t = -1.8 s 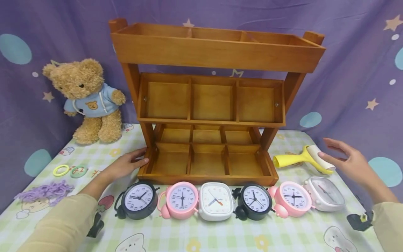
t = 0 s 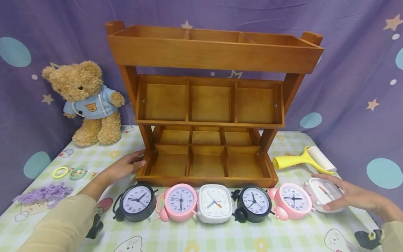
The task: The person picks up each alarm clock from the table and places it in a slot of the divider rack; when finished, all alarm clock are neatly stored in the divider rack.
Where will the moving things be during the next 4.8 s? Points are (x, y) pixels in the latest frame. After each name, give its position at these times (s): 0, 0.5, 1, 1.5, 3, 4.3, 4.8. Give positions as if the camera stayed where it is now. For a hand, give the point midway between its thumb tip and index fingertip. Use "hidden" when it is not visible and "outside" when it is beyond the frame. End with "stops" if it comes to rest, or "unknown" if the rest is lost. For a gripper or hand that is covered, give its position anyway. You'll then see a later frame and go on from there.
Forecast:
white square alarm clock: (325, 195) (331, 190) (330, 180) (307, 171) (218, 155) (167, 157) (167, 160)
right hand: (314, 189) (319, 184) (317, 173) (297, 165) (208, 151) (156, 156) (156, 159)

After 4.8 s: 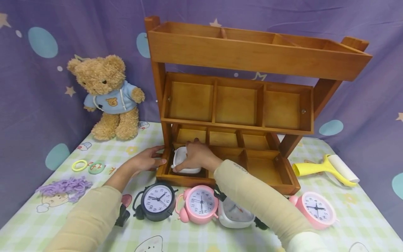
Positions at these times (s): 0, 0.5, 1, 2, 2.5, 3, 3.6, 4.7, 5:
right hand: (176, 158) (175, 162) (177, 156) (200, 147) (217, 149) (233, 152) (262, 158) (313, 184) (317, 192)

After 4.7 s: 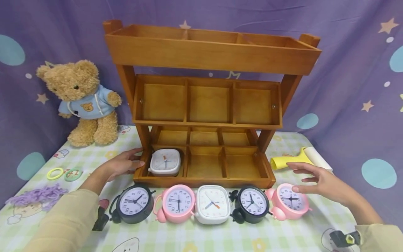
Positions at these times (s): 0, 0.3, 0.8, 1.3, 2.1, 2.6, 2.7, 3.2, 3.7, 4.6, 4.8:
pink twin-bell alarm clock: (290, 201) (290, 201) (290, 201) (290, 201) (294, 197) (301, 190) (301, 189) (286, 178) (254, 167) (216, 157) (210, 157)
right hand: (286, 176) (290, 184) (286, 196) (286, 198) (290, 194) (298, 187) (299, 185) (284, 174) (252, 163) (211, 157) (204, 158)

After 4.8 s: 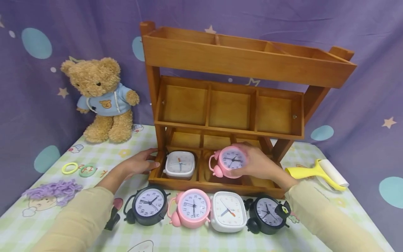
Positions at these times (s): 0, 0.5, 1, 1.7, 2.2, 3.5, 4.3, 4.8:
pink twin-bell alarm clock: (231, 162) (223, 163) (220, 167) stops
right hand: (221, 163) (212, 166) (212, 170) (214, 172) (225, 162) (267, 183) (271, 205) (265, 210)

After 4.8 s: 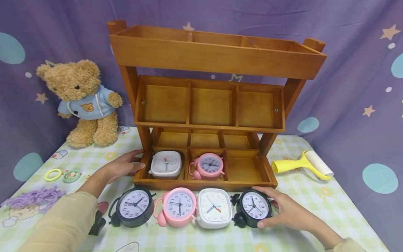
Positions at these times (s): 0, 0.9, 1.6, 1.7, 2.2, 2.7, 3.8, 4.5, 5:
black twin-bell alarm clock: (253, 208) (255, 208) (265, 185) (264, 179) (256, 163) (249, 164) (244, 168) (241, 170) (241, 170)
right hand: (250, 204) (249, 205) (259, 182) (259, 176) (252, 160) (245, 163) (241, 166) (241, 158) (234, 176)

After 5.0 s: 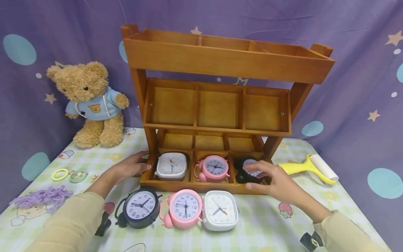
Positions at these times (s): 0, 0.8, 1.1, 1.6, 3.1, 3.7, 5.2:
white square alarm clock: (220, 210) (220, 210) (221, 210) (221, 211) (205, 154) (179, 112) (170, 108)
right hand: (240, 178) (220, 204) (217, 207) (217, 210) (203, 155) (177, 113) (166, 103)

